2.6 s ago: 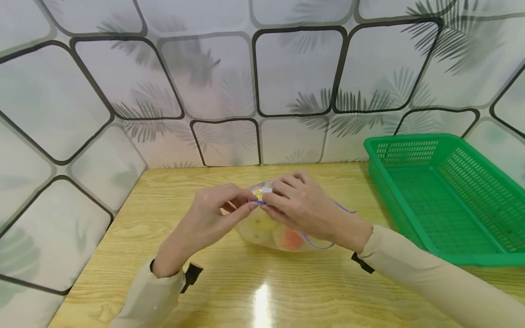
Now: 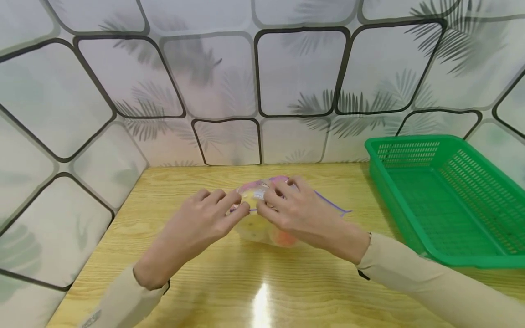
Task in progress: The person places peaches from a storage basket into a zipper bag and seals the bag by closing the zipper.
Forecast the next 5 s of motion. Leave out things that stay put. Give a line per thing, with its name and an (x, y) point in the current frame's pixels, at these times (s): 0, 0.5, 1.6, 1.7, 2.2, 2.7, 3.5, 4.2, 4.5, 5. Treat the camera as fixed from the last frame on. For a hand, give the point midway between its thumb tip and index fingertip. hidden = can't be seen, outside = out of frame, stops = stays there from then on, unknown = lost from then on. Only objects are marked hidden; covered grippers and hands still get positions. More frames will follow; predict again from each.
left hand: (237, 206) (239, 210) (233, 214) (233, 214) (233, 215) (234, 215) (229, 216) (227, 220) stops
right hand: (269, 203) (269, 207) (270, 207) (270, 208) (271, 211) (273, 213) (274, 212) (274, 218) (276, 220) (279, 220)

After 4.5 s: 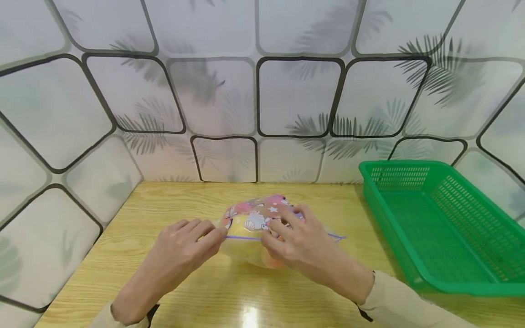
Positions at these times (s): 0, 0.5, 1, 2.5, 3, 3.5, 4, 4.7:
right hand: (271, 236) (275, 237) (276, 230) (269, 238) (272, 239) (275, 240) (280, 241) (285, 240)

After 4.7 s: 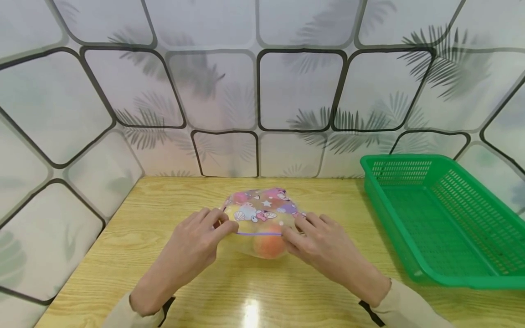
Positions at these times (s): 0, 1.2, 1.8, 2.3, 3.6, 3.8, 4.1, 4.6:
right hand: (286, 235) (294, 233) (295, 233) (292, 234) (301, 234) (302, 233) stops

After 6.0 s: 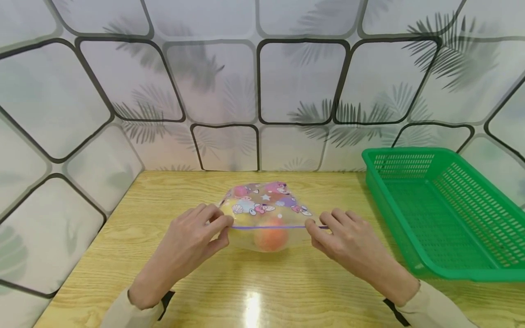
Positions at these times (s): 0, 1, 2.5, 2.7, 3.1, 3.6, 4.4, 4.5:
clear cartoon-printed zipper bag of peaches: (266, 217) (266, 217) (267, 217) (266, 217) (268, 213) (270, 207) (276, 209) (280, 207)
left hand: (226, 227) (227, 226) (227, 226) (227, 226) (232, 227) (244, 233) (276, 243) (265, 235)
right hand: (313, 227) (317, 228) (325, 229) (325, 228) (328, 218) (329, 201) (312, 218) (315, 213)

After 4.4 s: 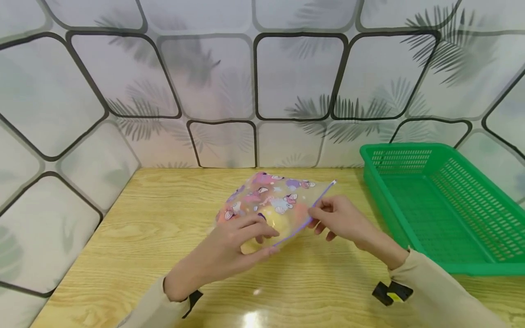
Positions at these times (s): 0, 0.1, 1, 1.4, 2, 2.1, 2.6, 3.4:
clear cartoon-printed zipper bag of peaches: (273, 206) (277, 204) (306, 217) (299, 217) (296, 211) (297, 211) (294, 208) hidden
left hand: (274, 241) (263, 233) (232, 223) (239, 227) (247, 230) (249, 231) (258, 237) unknown
right hand: (310, 215) (313, 210) (313, 163) (294, 165) (303, 200) (303, 200) (299, 194) unknown

